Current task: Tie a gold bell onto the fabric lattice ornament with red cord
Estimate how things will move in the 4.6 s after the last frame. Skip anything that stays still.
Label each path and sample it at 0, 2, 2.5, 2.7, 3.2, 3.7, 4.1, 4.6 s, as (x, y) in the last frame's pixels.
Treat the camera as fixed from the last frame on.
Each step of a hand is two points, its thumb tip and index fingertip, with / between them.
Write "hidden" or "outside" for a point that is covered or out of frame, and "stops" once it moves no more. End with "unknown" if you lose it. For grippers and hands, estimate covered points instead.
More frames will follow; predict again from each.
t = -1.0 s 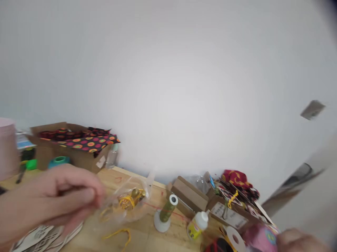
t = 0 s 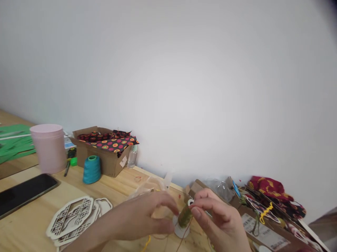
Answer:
thin red cord: (184, 232) (156, 219) (163, 201) (173, 199) (190, 207) (176, 238) outside (161, 250)
left hand: (176, 220)/(183, 215) (158, 172)/(161, 172) (158, 172)/(161, 173) (160, 172)/(163, 172) (176, 188)/(178, 200) (169, 227)/(166, 238) (152, 215)/(162, 218) outside
right hand: (192, 209)/(188, 215) (175, 208)/(168, 189) (160, 219)/(150, 204) (174, 211)/(161, 217) (208, 220)/(198, 229) (201, 244)/outside (184, 249)/outside (164, 244)/outside

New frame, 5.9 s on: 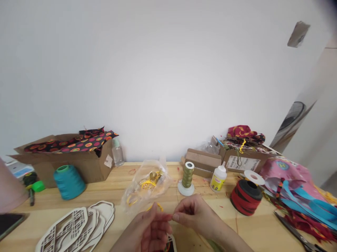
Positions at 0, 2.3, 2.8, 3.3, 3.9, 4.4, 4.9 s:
thin red cord: (172, 216) (181, 233) (182, 234) (173, 229) (175, 228) (176, 225) (180, 208)
black-handled scissors: (300, 237) (249, 240) (262, 245) (278, 251) stops
left hand: (163, 205)/(171, 220) (168, 226)/(172, 226) (172, 229)/(174, 230) (171, 229)/(174, 234) (176, 226)/(176, 240) (174, 222)/(174, 237) (160, 210)/(159, 216)
right hand: (170, 216)/(172, 224) outside/(247, 233) unknown

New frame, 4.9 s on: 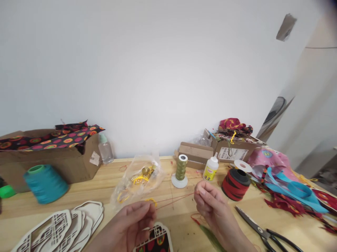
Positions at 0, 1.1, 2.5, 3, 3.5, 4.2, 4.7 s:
thin red cord: (174, 201) (182, 200) (182, 200) (179, 193) (173, 208) (198, 178) (190, 183)
left hand: (153, 205)/(152, 211) (180, 197)/(181, 209) unknown
right hand: (199, 186)/(201, 196) (186, 195)/(189, 202) (188, 190)/(189, 196) (206, 179)/(207, 184) (209, 178)/(209, 183) (210, 174)/(209, 177) (195, 185)/(191, 187)

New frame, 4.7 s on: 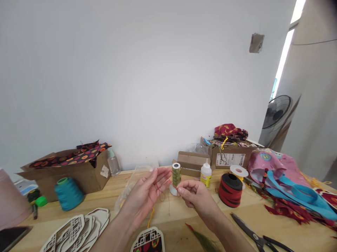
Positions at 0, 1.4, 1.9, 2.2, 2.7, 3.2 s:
thin red cord: (175, 187) (183, 191) (181, 207) (178, 207) stops
left hand: (159, 170)/(165, 170) (151, 189)/(153, 195) (186, 208)/(187, 218) (179, 208)/(175, 221) (174, 221)/(175, 209) (141, 224)/(145, 211)
right hand: (178, 188)/(177, 191) (182, 192)/(183, 198) (181, 205)/(180, 210) (184, 204)/(184, 208) (186, 202)/(187, 207) (189, 198)/(189, 202)

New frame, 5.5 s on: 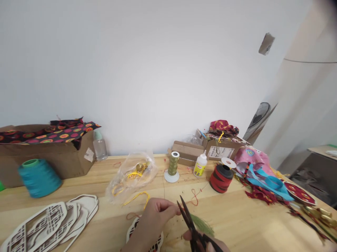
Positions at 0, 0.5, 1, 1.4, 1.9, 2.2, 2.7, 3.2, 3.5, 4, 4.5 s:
thin red cord: (179, 213) (178, 207) (169, 190) (170, 191) (172, 193) (165, 205) (157, 195) (159, 210) (137, 186) (166, 188) (171, 183)
left hand: (177, 208)/(181, 218) (177, 204)/(179, 215) (170, 187)/(171, 194) (172, 189)/(172, 196) (173, 190)/(174, 198) (172, 189)/(173, 194) (139, 172)/(143, 169) (126, 179)/(128, 175) (138, 185)/(142, 192) (169, 185)/(164, 205) (175, 184)/(176, 198)

